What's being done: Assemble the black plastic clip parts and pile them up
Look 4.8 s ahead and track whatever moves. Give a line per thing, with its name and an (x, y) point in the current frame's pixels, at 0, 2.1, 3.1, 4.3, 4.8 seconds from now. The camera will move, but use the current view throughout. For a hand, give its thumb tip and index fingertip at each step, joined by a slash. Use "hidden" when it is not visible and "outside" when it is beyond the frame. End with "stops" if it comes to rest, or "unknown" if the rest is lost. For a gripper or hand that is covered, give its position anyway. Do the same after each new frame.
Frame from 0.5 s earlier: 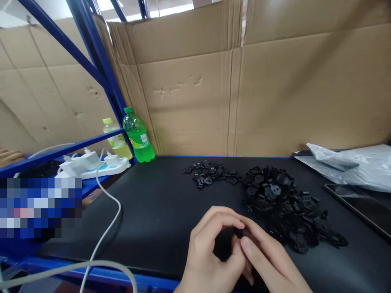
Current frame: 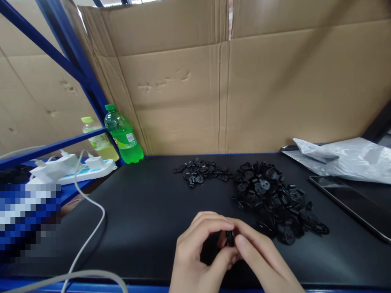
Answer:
black plastic clip: hidden hidden (209, 191) (223, 239) (229, 236)
left hand: (228, 245)/(238, 233) (239, 239)/(239, 229) (210, 193)/(212, 187) (230, 243)/(239, 235) (233, 244)/(238, 233)
right hand: (239, 235)/(215, 222) (285, 199)/(273, 194) (240, 226)/(231, 222) (227, 233)/(217, 212) unknown

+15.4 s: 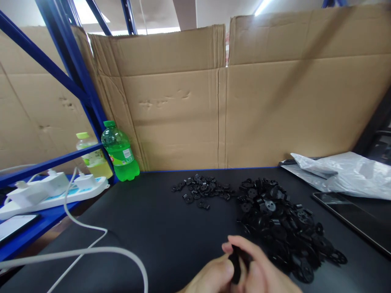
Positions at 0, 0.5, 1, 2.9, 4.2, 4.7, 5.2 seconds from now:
black plastic clip: hidden hidden hidden hidden (249, 280) (254, 263) (262, 269)
left hand: (235, 258)/(243, 290) (239, 260)/outside outside (241, 281)/(258, 275) outside/(257, 279) (237, 256)/(240, 252) (243, 282)/(256, 282)

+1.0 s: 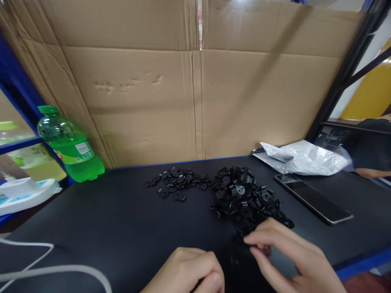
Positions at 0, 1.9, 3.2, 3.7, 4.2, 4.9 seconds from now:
black plastic clip: hidden hidden (216, 264) (220, 249) (228, 251) hidden
left hand: (223, 277)/outside (208, 267)/(223, 259) (226, 279)/(222, 261) (206, 244)/(207, 241) (211, 268)/(220, 266) (184, 215)/(190, 206)

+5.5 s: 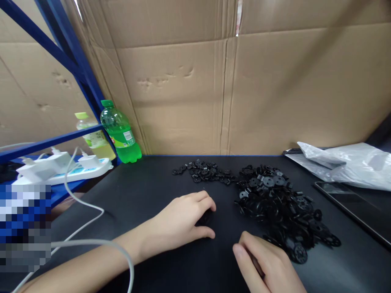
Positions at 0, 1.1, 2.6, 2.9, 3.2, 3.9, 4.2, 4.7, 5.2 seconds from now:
black plastic clip: hidden hidden (238, 248) (236, 229) (236, 241) (291, 160) (248, 154) hidden hidden
left hand: (212, 235)/(213, 216) (215, 235)/(225, 230) (239, 256)/(252, 242) (229, 239)/(239, 231) (233, 241)/(239, 244) (232, 242)/(250, 252) (221, 219)/(234, 227) (225, 184)/(238, 177) (224, 176)/(226, 173)
right hand: (233, 241)/(247, 271) (235, 241)/(245, 267) (247, 235)/(220, 220) (254, 221)/(224, 214) (242, 245)/(221, 224) (293, 161)/(286, 161) (246, 154)/(243, 151) (237, 158)/(233, 156) (265, 126)/(260, 131)

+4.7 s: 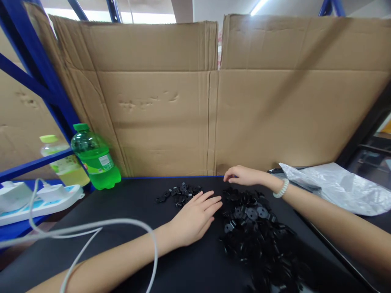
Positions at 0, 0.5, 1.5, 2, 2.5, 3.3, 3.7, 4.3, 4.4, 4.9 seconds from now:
left hand: (211, 218)/(224, 209) (211, 207)/(213, 204) outside outside (193, 284)/outside (226, 205)/(222, 202) (190, 208)/(197, 205) (202, 253)/(201, 256) (197, 254)/(199, 259) (206, 291)/(222, 284)
right hand: (224, 184)/(221, 181) (248, 161)/(244, 164) (203, 288)/(187, 292) (208, 280)/outside (206, 287)/(199, 270) outside outside outside outside (220, 267)/(203, 292)

